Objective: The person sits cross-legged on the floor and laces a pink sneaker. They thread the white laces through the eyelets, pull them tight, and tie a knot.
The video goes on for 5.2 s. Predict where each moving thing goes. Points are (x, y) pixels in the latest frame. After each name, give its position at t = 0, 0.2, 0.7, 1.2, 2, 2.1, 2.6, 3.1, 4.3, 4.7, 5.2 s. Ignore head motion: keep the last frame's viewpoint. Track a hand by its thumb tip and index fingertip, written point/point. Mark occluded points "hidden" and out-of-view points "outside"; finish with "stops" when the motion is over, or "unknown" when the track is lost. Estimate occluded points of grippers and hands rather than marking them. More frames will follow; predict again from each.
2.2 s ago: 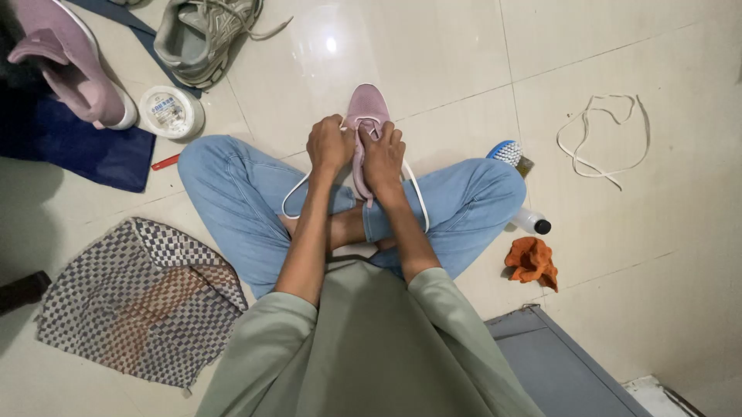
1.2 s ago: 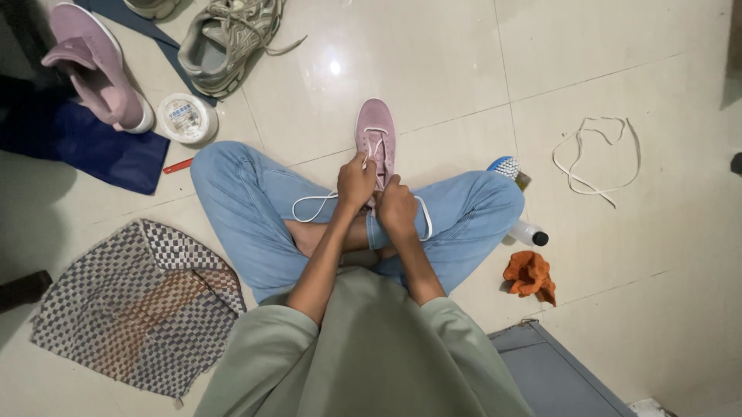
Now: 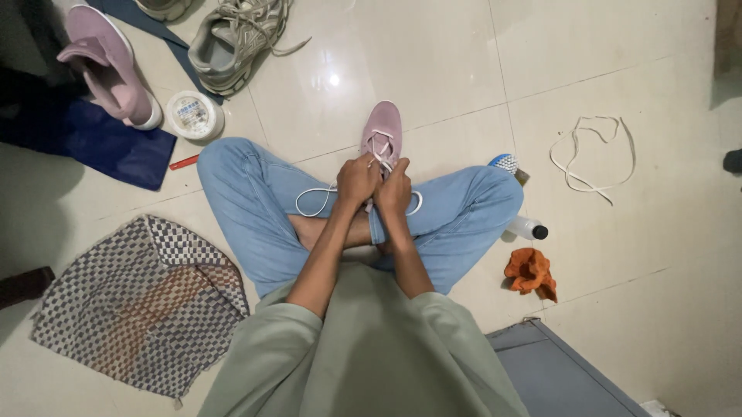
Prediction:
pink sneaker: (381, 148) (383, 146) (384, 148) (369, 171) stops
white shoelace: (380, 154) (383, 153) (383, 154) (384, 178) (515, 294) (495, 294) (474, 337) (446, 363) (352, 345) (325, 230) (346, 188)
left hand: (373, 162)/(375, 165) (382, 169)/(380, 172) (373, 172)/(373, 177) (359, 179)/(369, 189) (483, 282)/(515, 284) (478, 295)/(477, 287) (459, 343)/(465, 342) (427, 367)/(425, 378) outside (195, 346)/(207, 341) (352, 293)/(354, 267)
right hand: (379, 170)/(395, 166) (383, 169)/(390, 162) (377, 167)/(390, 155) (458, 193)/(437, 202) (491, 252)/(514, 255) (490, 256)/(494, 259) (477, 301)/(472, 309) (448, 329)/(444, 340) (227, 90)/(231, 65) (534, 219)/(534, 214) (425, 292)/(412, 295)

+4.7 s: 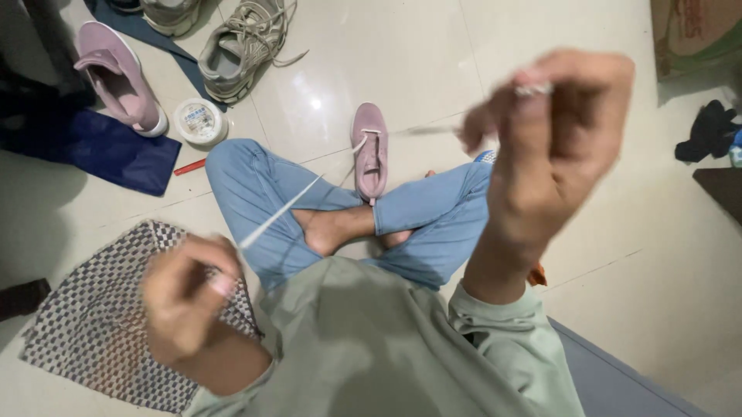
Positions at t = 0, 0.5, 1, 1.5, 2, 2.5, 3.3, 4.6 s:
white shoelace: (362, 141) (362, 139) (365, 137) (369, 137) (358, 145) (359, 159) (380, 169) (379, 166)
left hand: (235, 279)/(242, 281) (367, 240)/(369, 216) (396, 249)/(396, 252) (388, 247)/(405, 237) (367, 267)/(350, 277) (368, 265)/(355, 288) (387, 284)/(386, 281) (387, 277)/(384, 266)
right hand: (530, 81)/(529, 83) (436, 223)/(424, 230) (401, 251)/(397, 256) (402, 250)/(396, 254) (371, 265)/(367, 269) (367, 275)/(366, 276) (386, 282)/(386, 281) (387, 272)/(386, 271)

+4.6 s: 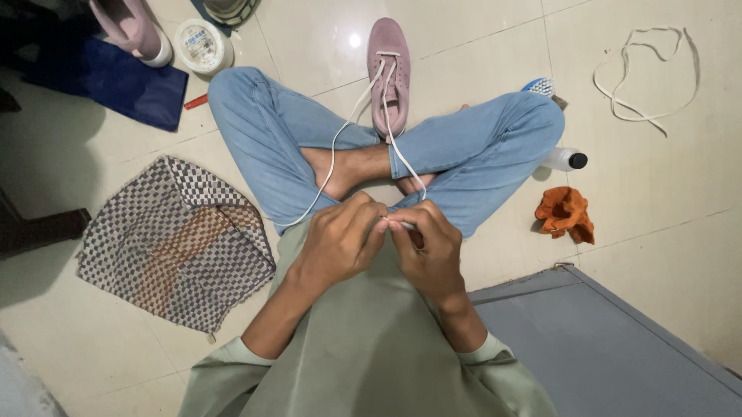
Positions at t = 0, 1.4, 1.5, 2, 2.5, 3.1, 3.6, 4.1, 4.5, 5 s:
pink sneaker: (390, 78) (390, 78) (390, 78) (390, 78) (387, 66) (388, 79) (378, 81) (377, 82) (372, 82) (371, 79)
white shoelace: (384, 90) (372, 92) (371, 91) (376, 104) (381, 61) (383, 113) (377, 119) (378, 122) (366, 125) (369, 122)
left hand: (388, 224)/(388, 212) (377, 230)/(371, 223) (379, 232)/(374, 224) (380, 165)/(372, 170) (388, 93)/(388, 90) (381, 82)/(374, 63) (368, 78)/(374, 68) (370, 78)/(376, 69) (357, 79)/(362, 72) (362, 71)/(366, 66)
right hand: (391, 218)/(390, 217) (386, 225)/(383, 227) (386, 225)/(382, 227) (400, 182)/(397, 184) (392, 69)/(391, 73) (396, 75)/(391, 76) (383, 68)/(381, 69) (386, 63)/(386, 69) (369, 67)/(368, 69) (373, 70)/(373, 69)

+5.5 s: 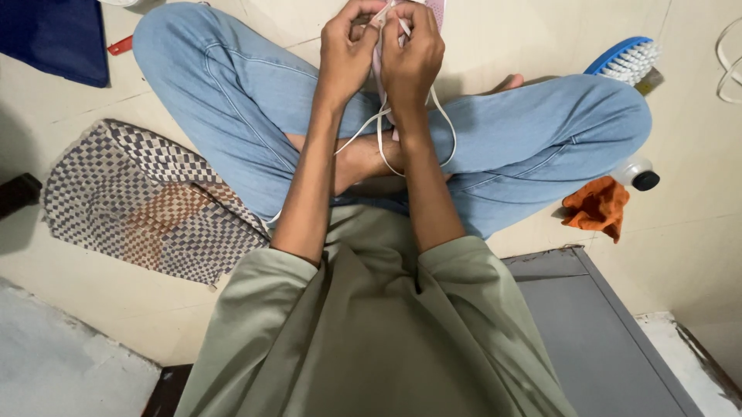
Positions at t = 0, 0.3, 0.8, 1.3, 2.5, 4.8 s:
pink sneaker: (388, 42) (388, 43) (416, 24) stops
white shoelace: (383, 102) (383, 103) (390, 98) (395, 92) (412, 62) (414, 71)
white shoelace: (728, 67) (728, 67) (728, 67) (728, 67) (728, 67) (725, 41)
left hand: (381, 19)/(388, 10) (381, 19)/(390, 10) (394, 37)/(402, 17) (395, 57)/(394, 65) (411, 86)/(405, 86) (411, 103)/(412, 102)
right hand: (396, 16)/(394, 18) (395, 16)/(393, 21) (408, 33)/(402, 30) (412, 69)/(405, 60) (417, 79)/(412, 99) outside

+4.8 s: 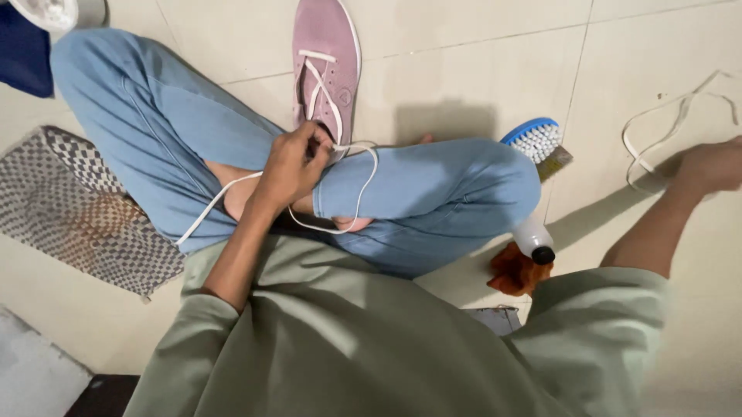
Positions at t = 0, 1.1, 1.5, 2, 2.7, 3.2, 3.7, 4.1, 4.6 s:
white shoelace: (330, 116) (311, 115) (306, 105) (325, 83) (321, 95) (318, 98) (315, 106) (314, 118) (313, 120)
white shoelace: (672, 127) (451, 132) (425, 79) (501, 60) (531, 63) (527, 66) (528, 68) (526, 67) (522, 65)
left hand: (326, 146)/(327, 145) (304, 97)/(308, 103) (308, 80)/(314, 79) (322, 65)/(319, 68) (318, 60)/(321, 56) (308, 61)/(314, 53) (309, 59)/(312, 42) stops
right hand: outside/(730, 147) (330, 116)/(320, 118) (311, 84)/(306, 72) (340, 72)/(339, 96) (331, 67)/(326, 54) (329, 62)/(327, 62) (322, 58)/(322, 54) stops

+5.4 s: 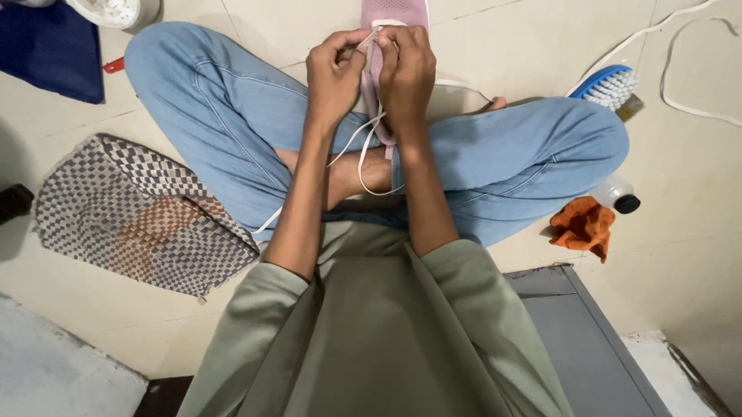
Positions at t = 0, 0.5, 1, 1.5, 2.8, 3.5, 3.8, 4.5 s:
white shoelace: (378, 110) (382, 106) (380, 94) (383, 91) (384, 100) (390, 64) (381, 84) (382, 71)
white shoelace: (653, 28) (655, 28) (663, 24) (663, 23) (662, 24) (693, 13) stops
left hand: (363, 47)/(373, 33) (362, 39)/(376, 35) (373, 38)/(375, 39) (373, 42)/(379, 35) (373, 43)/(372, 40) (364, 39)/(363, 32) (366, 43)/(368, 26) (337, 40)/(340, 39)
right hand: (386, 37)/(380, 38) (382, 39)/(381, 35) (379, 42)/(393, 48) (401, 51)/(401, 47) (389, 46)/(376, 44) (434, 48)/(447, 24) (390, 56)/(385, 41) (402, 67)/(395, 59)

